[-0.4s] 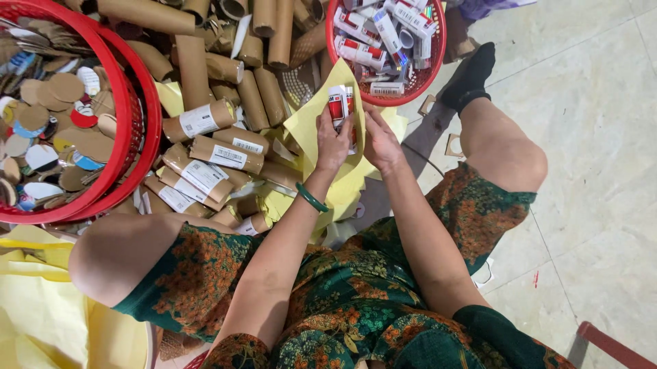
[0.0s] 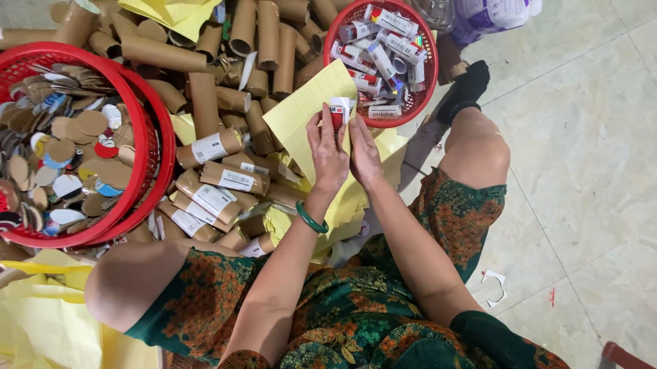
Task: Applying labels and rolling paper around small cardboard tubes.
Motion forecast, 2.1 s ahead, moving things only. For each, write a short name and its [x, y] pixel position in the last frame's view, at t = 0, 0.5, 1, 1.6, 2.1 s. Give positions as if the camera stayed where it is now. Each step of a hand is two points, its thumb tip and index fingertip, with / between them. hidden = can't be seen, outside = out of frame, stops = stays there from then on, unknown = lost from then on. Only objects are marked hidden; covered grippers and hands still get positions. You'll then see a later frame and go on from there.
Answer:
yellow paper sheet: [310, 113] [317, 106] [330, 109] [338, 104] [367, 113]
small red and white printed tube: [338, 116] [348, 114] [357, 110] hidden hidden
left hand: [343, 130]/[325, 103] [335, 133]/[339, 106] [356, 144]/[350, 120] [338, 129]/[334, 112] [311, 122]/[310, 106]
right hand: [357, 123]/[353, 114] [350, 123]/[353, 106] [371, 116]/[364, 108] [346, 127]/[349, 105] [359, 121]/[364, 102]

